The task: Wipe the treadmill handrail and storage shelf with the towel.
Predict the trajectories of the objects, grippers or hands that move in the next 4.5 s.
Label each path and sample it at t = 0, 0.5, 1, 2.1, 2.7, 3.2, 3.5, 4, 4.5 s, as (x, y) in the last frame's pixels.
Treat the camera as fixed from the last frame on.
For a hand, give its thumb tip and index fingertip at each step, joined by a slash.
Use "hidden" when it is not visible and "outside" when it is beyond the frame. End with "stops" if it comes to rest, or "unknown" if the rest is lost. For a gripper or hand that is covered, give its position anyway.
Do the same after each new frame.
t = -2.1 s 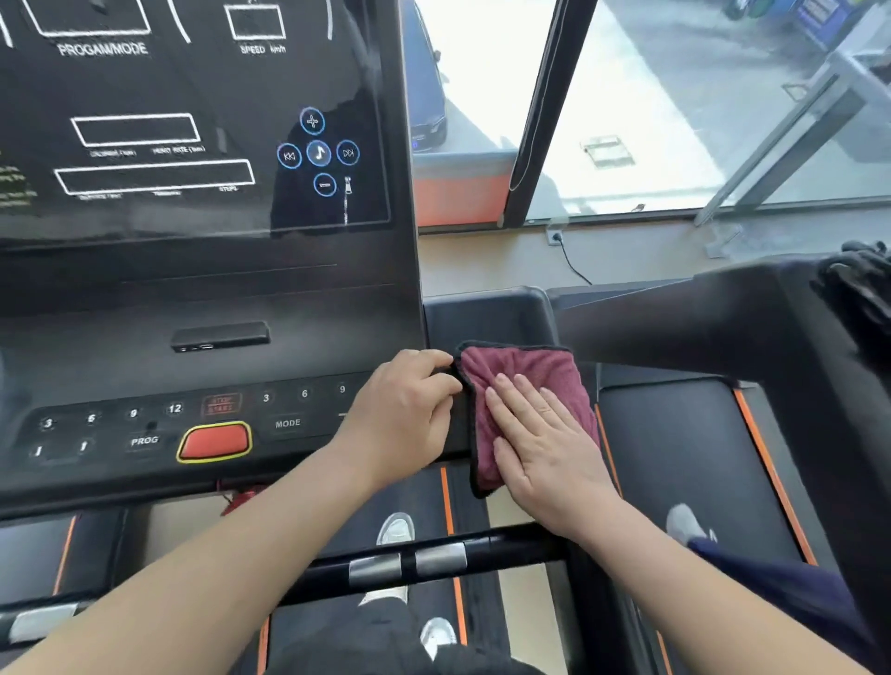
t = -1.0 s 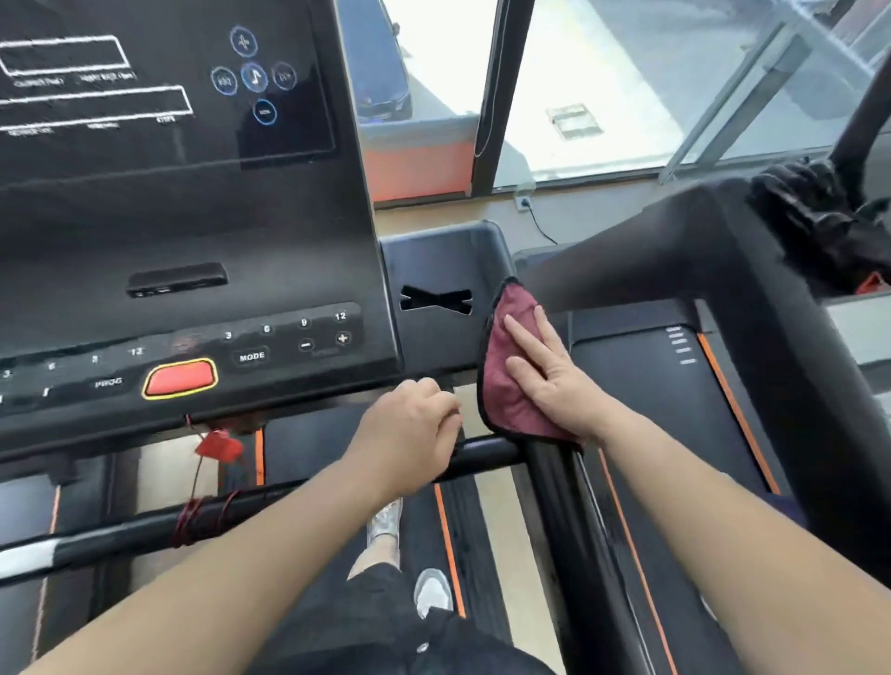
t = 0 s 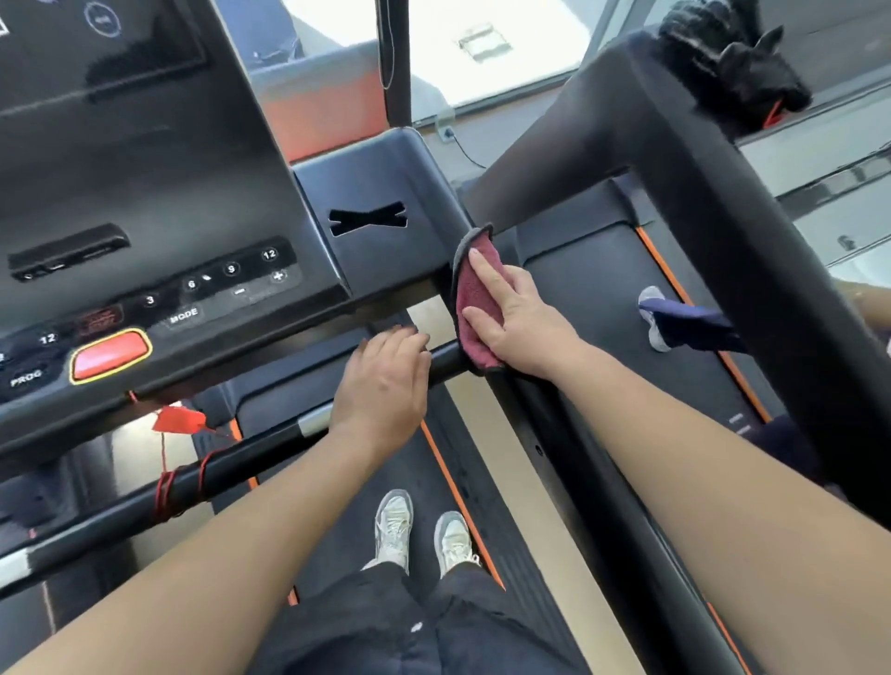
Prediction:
maroon towel with black trim: (480, 302) (570, 444) (672, 625) (636, 566) (470, 260) (448, 249) (511, 374) (606, 519) (675, 637)
left hand: (420, 356)/(418, 345) (523, 507)/(535, 472) (573, 592)/(567, 549) (535, 529)/(530, 494) (414, 350)/(418, 336) (413, 367)/(420, 356) (490, 467)/(497, 450) (554, 555)/(557, 526) (587, 594)/(589, 564)
right hand: (470, 307)/(476, 249) (553, 451)/(555, 383) (643, 635)/(657, 562) (615, 604)/(621, 534) (450, 283)/(457, 235) (433, 251)/(433, 212) (507, 409)/(496, 360) (591, 558)/(586, 497) outside/(662, 623)

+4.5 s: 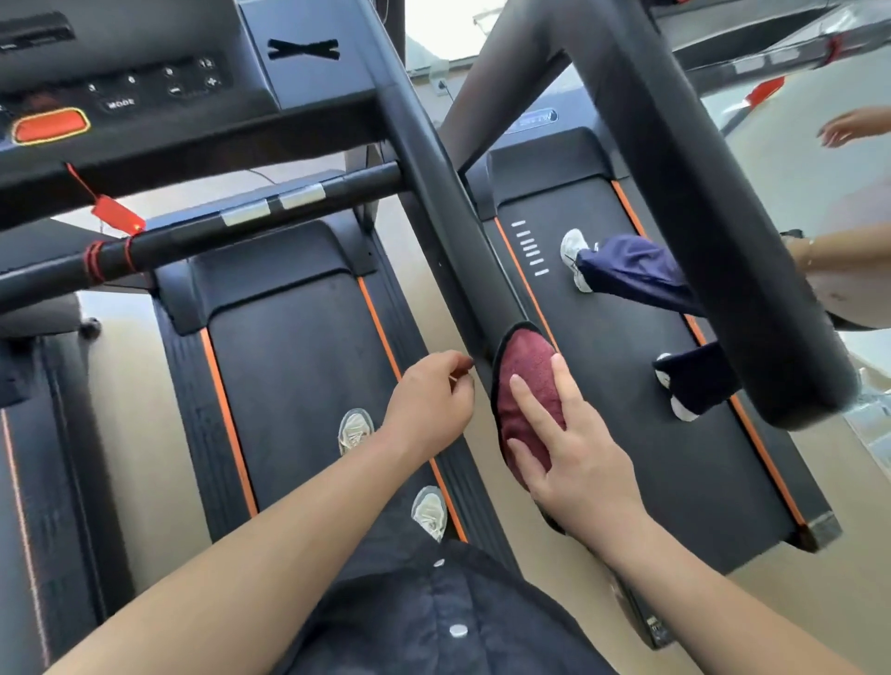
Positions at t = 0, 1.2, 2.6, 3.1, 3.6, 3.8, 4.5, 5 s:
maroon towel with black trim: (526, 397) (486, 290) (500, 339) (413, 155) (352, 45) (344, 43) (354, 87) (225, 216)
left hand: (463, 376)/(473, 361) (514, 276)/(435, 267) (441, 312)/(458, 307) (305, 130)/(325, 123) (242, 65)/(265, 67) (225, 82)/(247, 81) (207, 179)/(230, 173) (64, 311)/(99, 304)
right hand: (512, 447)/(515, 381) (561, 262)/(543, 261) (460, 300)/(495, 266) (410, 90)/(429, 92) (300, 8)/outside outside (306, 81)/(295, 93) (142, 251)/(141, 232)

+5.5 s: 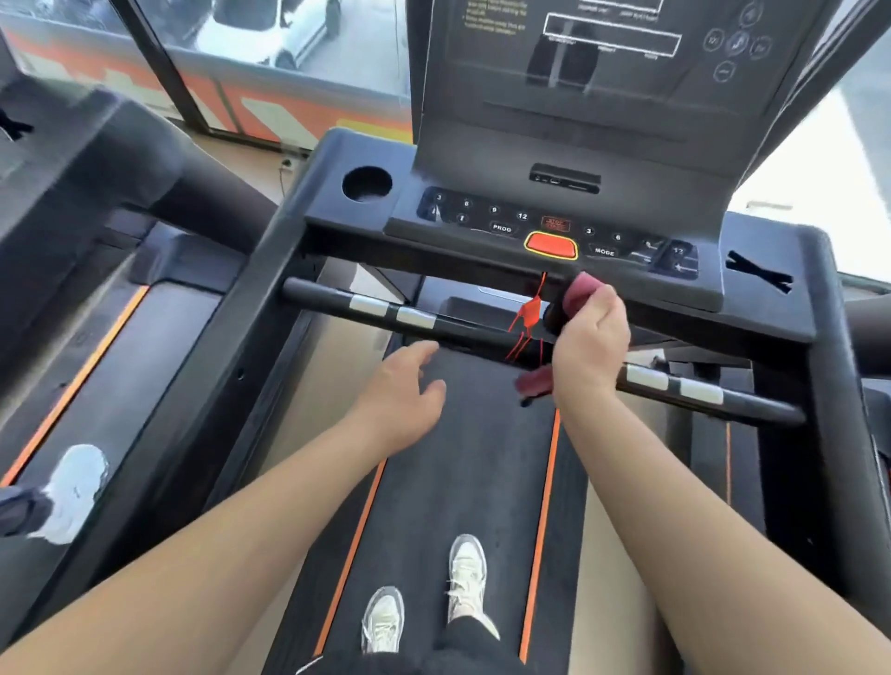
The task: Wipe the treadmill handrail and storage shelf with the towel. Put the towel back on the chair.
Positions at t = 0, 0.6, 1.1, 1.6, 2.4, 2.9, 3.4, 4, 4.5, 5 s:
maroon towel with black trim: (564, 327) (433, 320) (450, 417) (448, 655) outside hidden hidden hidden hidden hidden
left hand: (440, 379)/(434, 341) (370, 376)/(389, 382) (429, 409)/(419, 390) (456, 627)/(468, 632) outside unknown
right hand: (604, 294)/(566, 293) (353, 313)/(359, 303) (466, 369)/(441, 384) (477, 607)/(452, 625) outside unknown

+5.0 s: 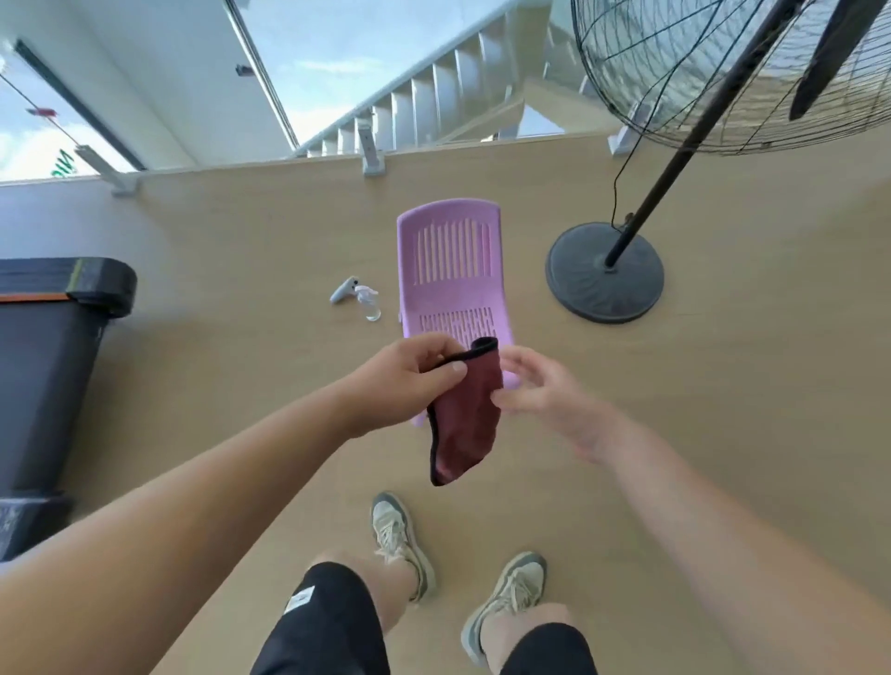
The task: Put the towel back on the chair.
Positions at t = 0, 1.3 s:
maroon towel with black trim: (464, 408) (472, 351)
left hand: (460, 365)/(466, 372) (460, 340)/(469, 336)
right hand: (490, 399)/(487, 361) (490, 340)/(483, 333)

